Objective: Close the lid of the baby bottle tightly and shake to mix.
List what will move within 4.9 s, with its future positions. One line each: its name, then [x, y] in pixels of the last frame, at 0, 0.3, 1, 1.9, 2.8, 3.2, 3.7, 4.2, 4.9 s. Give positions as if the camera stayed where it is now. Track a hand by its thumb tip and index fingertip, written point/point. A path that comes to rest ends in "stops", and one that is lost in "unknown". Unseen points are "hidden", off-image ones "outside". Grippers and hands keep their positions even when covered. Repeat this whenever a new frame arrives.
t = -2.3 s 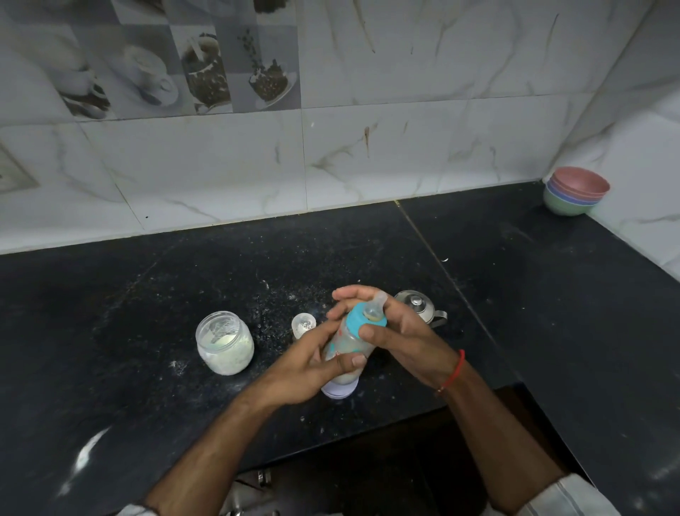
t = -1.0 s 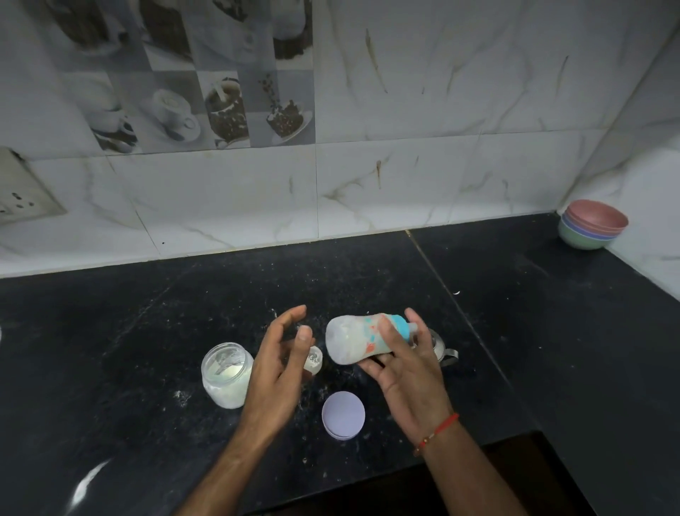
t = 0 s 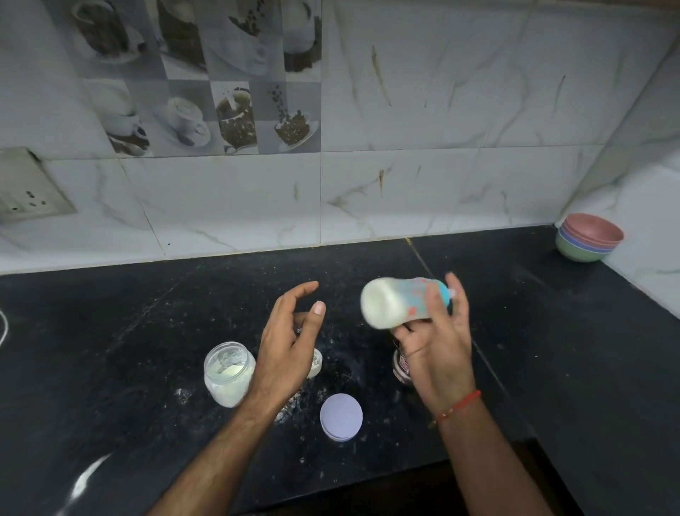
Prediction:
baby bottle with blue collar: [404, 301] [394, 321] [361, 357] [415, 328] [382, 354] [444, 325] [375, 354] [383, 350] [376, 368]
left hand: [318, 304]/[318, 282] [319, 307]/[319, 285] [320, 315]/[320, 292] [315, 319]/[316, 297] [320, 319]/[323, 297] stops
right hand: [427, 286]/[436, 268] [404, 306]/[434, 268] [346, 368]/[366, 297] [443, 322]/[412, 316] [369, 356]/[401, 299] [465, 320]/[433, 310] [372, 344]/[406, 288] [367, 355]/[389, 300] [360, 378]/[355, 321]

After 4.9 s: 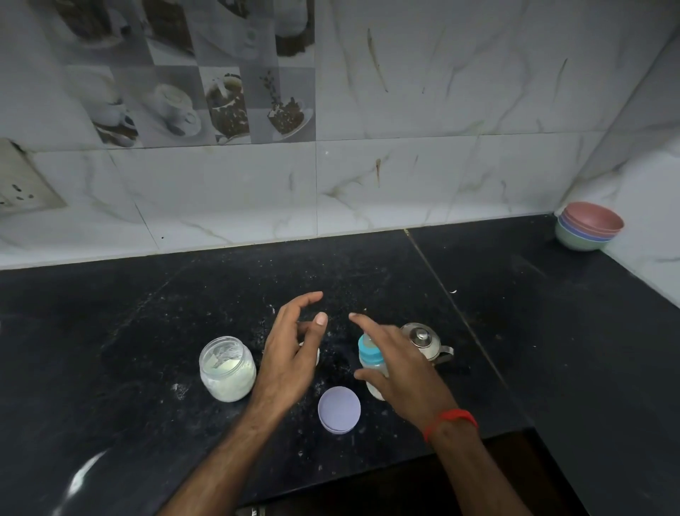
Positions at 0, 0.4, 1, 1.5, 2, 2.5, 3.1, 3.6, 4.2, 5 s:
baby bottle with blue collar: [373, 362] [432, 315] [394, 334] [418, 322] [400, 317] [387, 342] [384, 334] [399, 289] [394, 292] [372, 334]
left hand: [320, 315]/[322, 292] [318, 316]/[321, 294] [320, 318]/[322, 296] [319, 319]/[321, 296] [322, 320]/[325, 299] [329, 326]/[331, 304] [331, 329]/[335, 306] [325, 326]/[329, 303] [326, 326]/[328, 301] [350, 337]/[356, 322]
right hand: [357, 372]/[351, 314] [454, 312]/[420, 303] [403, 320]/[445, 286] [420, 314]/[485, 290] [384, 320]/[414, 283] [368, 341]/[392, 296] [364, 332]/[386, 285] [383, 294]/[419, 250] [377, 301]/[423, 262] [377, 319]/[407, 282]

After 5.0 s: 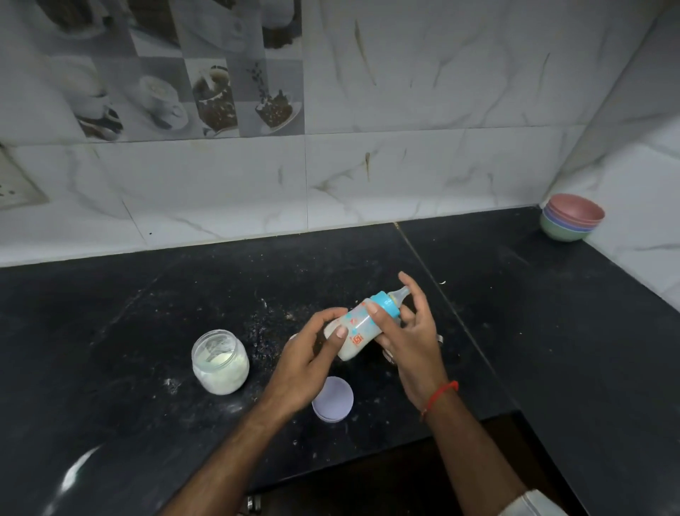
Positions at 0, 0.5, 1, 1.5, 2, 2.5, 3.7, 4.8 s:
baby bottle with blue collar: [363, 322] [359, 311] [402, 283] [376, 320] [372, 320] [366, 330] [388, 293] [381, 326]
left hand: [342, 325]/[348, 311] [315, 293]/[360, 308] [309, 300]/[320, 292] [319, 306]/[329, 297] [316, 309]/[328, 300] [322, 317]/[332, 309] [304, 290]/[325, 286] [312, 305]/[328, 297]
right hand: [368, 307]/[396, 271] [360, 308]/[397, 248] [388, 288]/[442, 241] [360, 318]/[380, 263] [360, 317]/[377, 269] [353, 327]/[380, 270] [365, 305]/[414, 251] [364, 325]/[398, 277]

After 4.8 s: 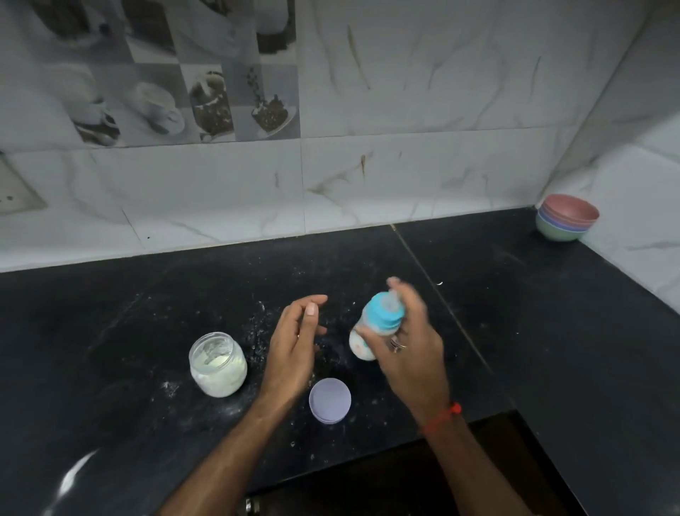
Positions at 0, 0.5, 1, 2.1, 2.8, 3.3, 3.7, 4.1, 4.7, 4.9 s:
baby bottle with blue collar: [376, 326] [372, 329] [377, 321] [376, 322] [371, 332] [368, 321] [360, 339] [354, 314] [385, 288] [378, 303]
left hand: [308, 305]/[324, 298] [314, 308]/[325, 297] [317, 311]/[328, 300] [316, 305]/[325, 294] [313, 308]/[324, 297] [313, 307]/[322, 295] [315, 305]/[324, 295] [335, 319]/[345, 302] [301, 305]/[307, 291] [310, 307]/[315, 291]
right hand: [359, 326]/[393, 277] [354, 328]/[384, 278] [379, 311]/[419, 267] [362, 318]/[394, 263] [354, 327]/[372, 280] [355, 320]/[383, 268] [345, 335]/[362, 288] [347, 311]/[374, 256] [370, 295]/[421, 246] [368, 304]/[410, 251]

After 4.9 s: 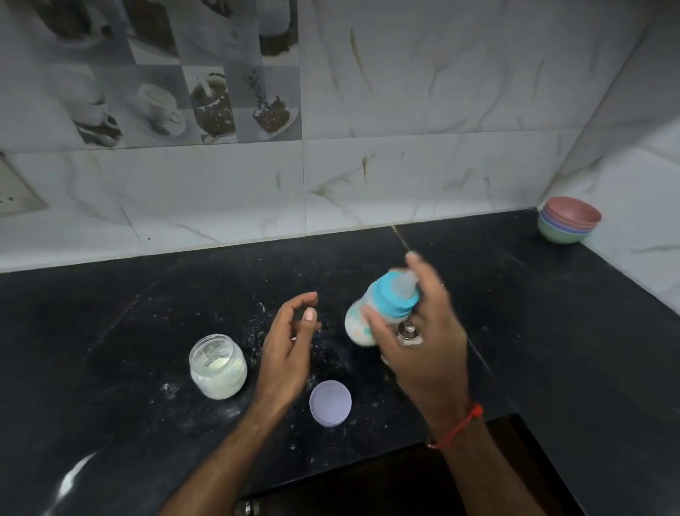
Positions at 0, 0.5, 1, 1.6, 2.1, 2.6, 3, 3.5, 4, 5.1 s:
baby bottle with blue collar: [379, 307] [381, 316] [378, 320] [368, 332] [370, 312] [394, 284] [369, 323] [363, 313] [362, 315] [340, 319]
left hand: [311, 310]/[316, 294] [318, 308]/[322, 291] [320, 306]/[324, 290] [321, 303]/[323, 288] [318, 308]/[321, 292] [316, 308]/[320, 293] [317, 307]/[321, 293] [332, 315]/[349, 308] [340, 324]/[342, 301] [253, 368]/[191, 340]
right hand: [369, 308]/[413, 255] [360, 317]/[392, 264] [366, 310]/[401, 258] [352, 322]/[377, 269] [361, 306]/[394, 256] [385, 285]/[425, 238] [361, 308]/[382, 260] [374, 295]/[397, 250] [380, 298]/[397, 251] [339, 323]/[355, 290]

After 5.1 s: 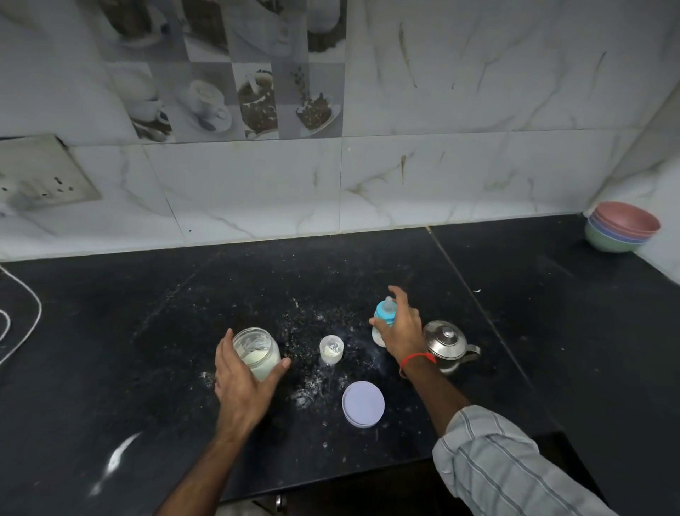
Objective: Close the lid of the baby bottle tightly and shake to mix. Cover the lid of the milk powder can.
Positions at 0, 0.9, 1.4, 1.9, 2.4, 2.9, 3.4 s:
glass jar of milk powder: [257, 354] [278, 341] [330, 350] [342, 358] [331, 356] [327, 366] [296, 331]
round lavender jar lid: [363, 404] [359, 391] [342, 332] [360, 343] [354, 344] [344, 343] [293, 308]
left hand: [289, 363]/[230, 332] [308, 360]/[267, 319] [357, 375]/[311, 306] [365, 393]/[327, 303] [355, 394]/[322, 301] [353, 393]/[332, 323] [318, 335]/[275, 308]
right hand: [373, 323]/[390, 291] [347, 403]/[344, 363] [338, 353]/[354, 333] [345, 361]/[353, 327] [347, 363]/[336, 314] [329, 336]/[344, 331] [423, 340]/[450, 309]

